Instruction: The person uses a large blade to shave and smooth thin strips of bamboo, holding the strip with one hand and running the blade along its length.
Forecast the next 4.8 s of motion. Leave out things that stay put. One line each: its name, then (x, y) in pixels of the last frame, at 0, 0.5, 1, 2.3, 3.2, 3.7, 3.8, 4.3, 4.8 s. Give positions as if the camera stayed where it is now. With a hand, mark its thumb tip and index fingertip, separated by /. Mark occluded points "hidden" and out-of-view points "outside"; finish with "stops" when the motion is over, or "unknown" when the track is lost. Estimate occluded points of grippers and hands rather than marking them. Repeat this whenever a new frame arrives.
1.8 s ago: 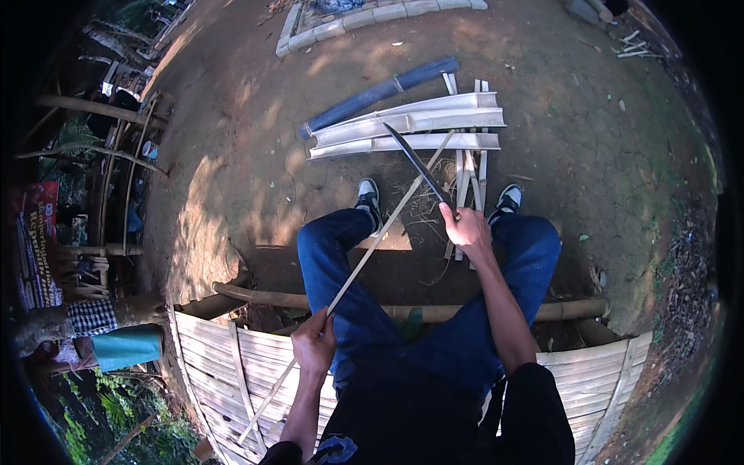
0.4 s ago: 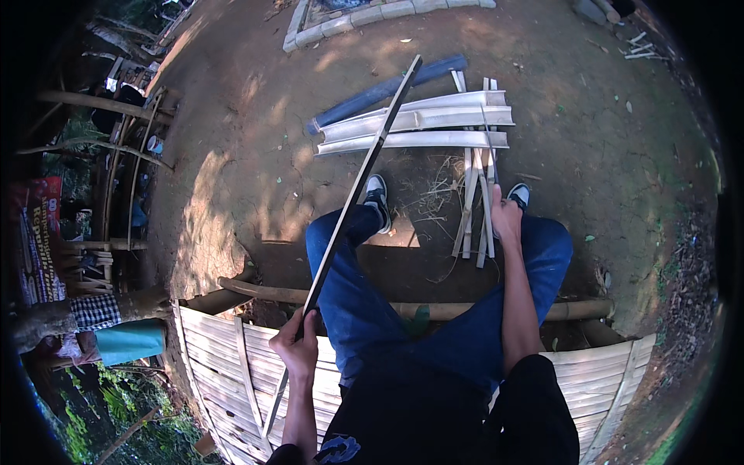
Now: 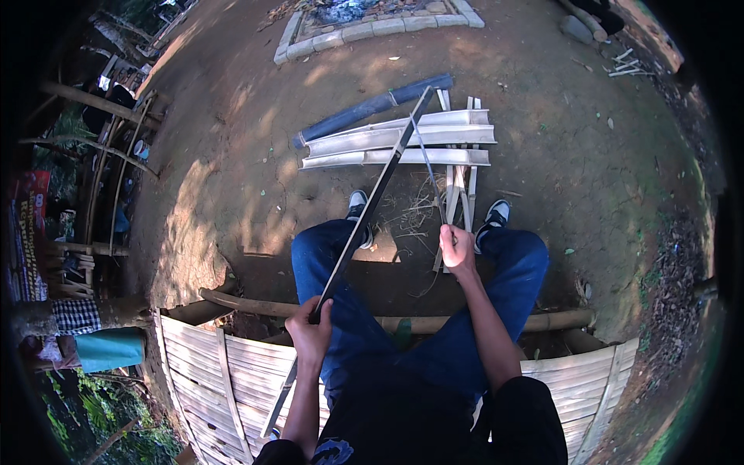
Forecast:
machete with wooden handle: (435, 189) (349, 272) (468, 192) (372, 235) (460, 192) (464, 200) (462, 201) (449, 201) (456, 201)
long thin bamboo strip: (346, 253) (352, 278) (342, 284) (252, 231) (481, 165) (461, 185) (458, 186) (447, 186) (448, 198)
left hand: (328, 299)/(323, 297) (345, 297)/(339, 289) (313, 328)/(307, 327) (314, 241)/(319, 226) (411, 254)/(409, 265) (405, 255)/(399, 257) (404, 255)/(398, 259) (399, 257)/(393, 260) (402, 266)/(402, 272)
right hand: (440, 226)/(442, 238) (380, 286)/(399, 273) (467, 208)/(460, 234) (401, 262)/(408, 246) (438, 217)/(429, 221) (437, 214)/(439, 225) (435, 215)/(438, 225) (429, 220)/(429, 227) (437, 218)/(438, 226)

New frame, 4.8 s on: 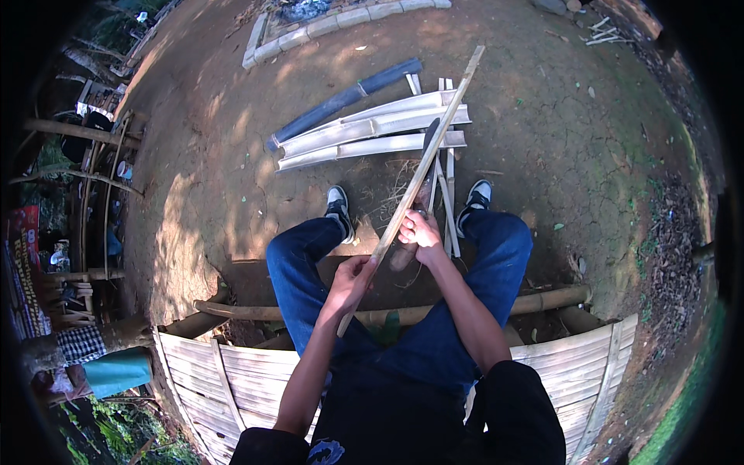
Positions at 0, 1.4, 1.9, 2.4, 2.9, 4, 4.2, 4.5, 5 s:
machete with wooden handle: (424, 188) (350, 213) (347, 223) (353, 219) (383, 181) (386, 151) (387, 150) (405, 145) (445, 151)
long thin bamboo strip: (415, 186) (275, 164) (266, 170) (309, 184) (362, 205) (336, 195) (339, 189) (354, 183) (404, 203)
left hand: (373, 261)/(376, 267) (276, 272)/(293, 283) (274, 276)/(288, 287) (285, 282)/(285, 290) (336, 301)/(333, 308) (310, 312)/(313, 319) (314, 311)/(317, 316) (323, 313)/(317, 313) (327, 326)/(316, 323)
right hand: (407, 208)/(409, 216) (379, 236)/(396, 227) (378, 245)/(398, 233) (384, 244)/(404, 233) (400, 205)/(422, 203) (404, 182)/(408, 192) (400, 184)/(404, 191) (402, 185)/(401, 194) (420, 173)/(423, 183)

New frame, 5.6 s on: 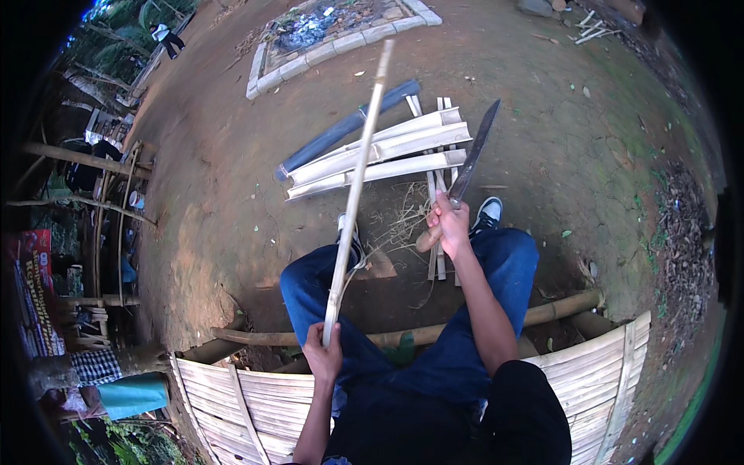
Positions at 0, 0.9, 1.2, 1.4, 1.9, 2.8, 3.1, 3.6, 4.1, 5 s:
machete with wooden handle: (464, 177) (467, 160) (450, 174) (421, 192) (362, 218) (334, 266) (339, 238) (423, 166) (437, 173) (337, 262)
long thin bamboo strip: (351, 215) (269, 212) (260, 199) (266, 184) (327, 168) (308, 261) (322, 238) (332, 240) (228, 189) (328, 295)
left hand: (336, 326)/(328, 330) (289, 276)/(297, 283) (295, 282)/(301, 286) (308, 272)/(312, 273) (355, 286)/(361, 281) (290, 251)/(315, 242) (350, 264)/(345, 246) (358, 230)/(346, 231) (239, 188)/(228, 203) (336, 279)/(333, 279)
right hand: (435, 190)/(437, 199) (429, 192)/(435, 201) (431, 190)/(432, 199) (399, 214)/(399, 214) (356, 262)/(364, 260) (374, 285)/(370, 275) (373, 278)/(376, 269) (421, 197)/(418, 210) (426, 196)/(433, 212) (364, 277)/(384, 261)

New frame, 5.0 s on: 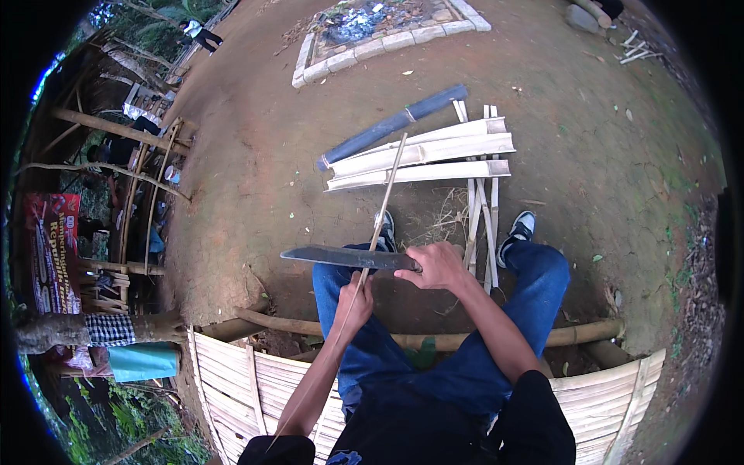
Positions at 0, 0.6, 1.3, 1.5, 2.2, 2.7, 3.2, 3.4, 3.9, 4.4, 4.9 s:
machete with wooden handle: (372, 259) (405, 237) (400, 241) (404, 240) (386, 268) (404, 223) (380, 280) (420, 216) (382, 272) (397, 246) (475, 187)
long thin bamboo strip: (358, 291) (331, 281) (331, 288) (329, 289) (372, 312) (371, 309) (370, 313) (371, 315) (371, 319) (374, 317) (375, 323)
left hand: (368, 276)/(365, 275) (340, 259)/(338, 274) (337, 265)/(335, 278) (336, 267)/(334, 280) (386, 296)/(376, 302) (378, 304)/(371, 309) (379, 304)/(374, 308) (379, 306)/(372, 311) (381, 308)/(376, 311) (383, 307)/(377, 311) (383, 317)/(376, 320)
right hand: (397, 277)/(418, 263) (431, 253)/(450, 239) (427, 256)/(447, 244) (429, 256)/(448, 243) (409, 271)/(431, 255) (423, 242)/(443, 235) (401, 281)/(420, 264) (427, 235)/(450, 233) (403, 276)/(422, 257) (419, 260)/(441, 248) (476, 207)/(490, 219)

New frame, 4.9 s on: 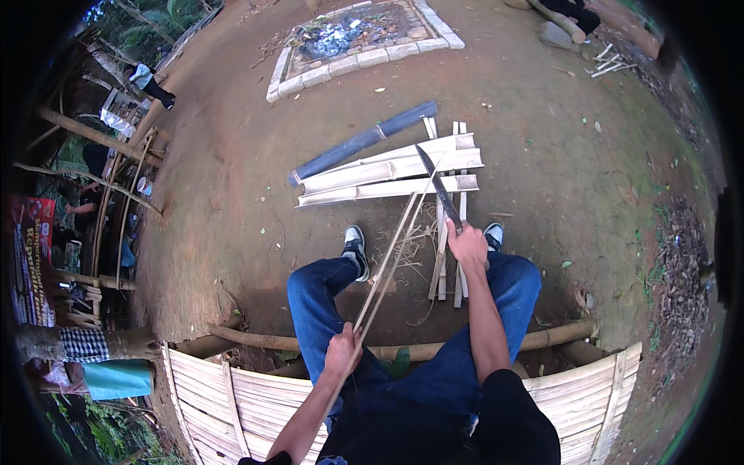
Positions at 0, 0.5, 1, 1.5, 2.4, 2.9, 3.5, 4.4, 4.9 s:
machete with wooden handle: (445, 201) (416, 220) (397, 216) (417, 215) (451, 192) (343, 281) (545, 199) (472, 281) (336, 321)
long thin bamboo strip: (351, 335) (335, 326) (350, 329) (356, 333) (326, 317) (331, 330) (307, 349) (302, 347) (352, 325)
left hand: (359, 328)/(352, 332) (344, 312)/(340, 320) (360, 318)/(352, 323) (367, 328)/(361, 332) (327, 335)/(321, 339) (341, 325)/(331, 317) (309, 355)/(303, 346) (305, 356)/(302, 335) (354, 335)/(354, 332)
right hand: (446, 220)/(459, 231) (423, 229)/(423, 254) (394, 246)/(402, 253) (400, 243)/(401, 251) (449, 214)/(447, 230) (375, 305)/(396, 295) (538, 225)/(538, 246) (457, 349)/(479, 340) (365, 350)/(398, 337)

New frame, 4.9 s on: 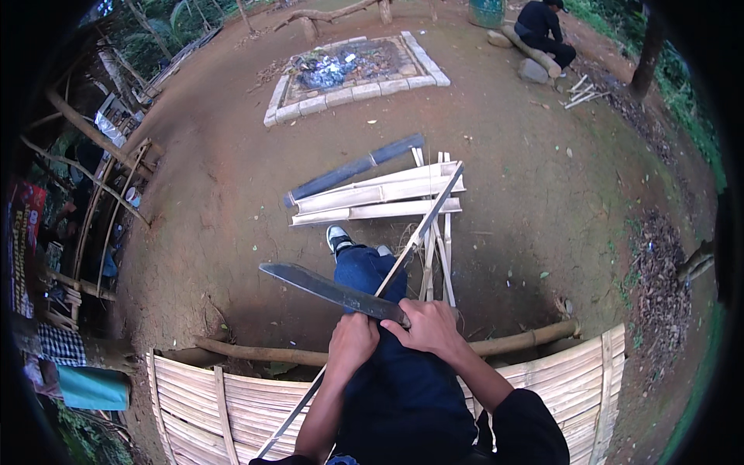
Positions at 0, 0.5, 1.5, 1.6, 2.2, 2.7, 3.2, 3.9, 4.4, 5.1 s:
machete with wooden handle: (355, 300) (517, 232) (493, 229) (536, 227) (479, 248) (391, 282) (409, 257) (419, 263) (423, 272) (412, 282)
long thin bamboo strip: (366, 308) (370, 300) (383, 319) (390, 310) (393, 306) (391, 304) (388, 304) (401, 311) stops
left hand: (369, 315)/(368, 316) (376, 303)/(369, 308) (395, 314)/(386, 317) (395, 310)/(388, 314) (403, 302)/(394, 307) (401, 299)/(396, 300) (399, 296)/(395, 302) (409, 311)/(407, 303) (412, 303)/(407, 307) (411, 298)/(403, 301)
right hand: (383, 325)/(410, 314) (514, 259)/(509, 276) (495, 253)/(505, 268) (532, 246)/(532, 264) (482, 277)/(469, 298) (413, 309)/(432, 306) (434, 281)/(453, 284) (444, 289)/(465, 290) (443, 300)/(463, 301) (440, 306)/(461, 304)

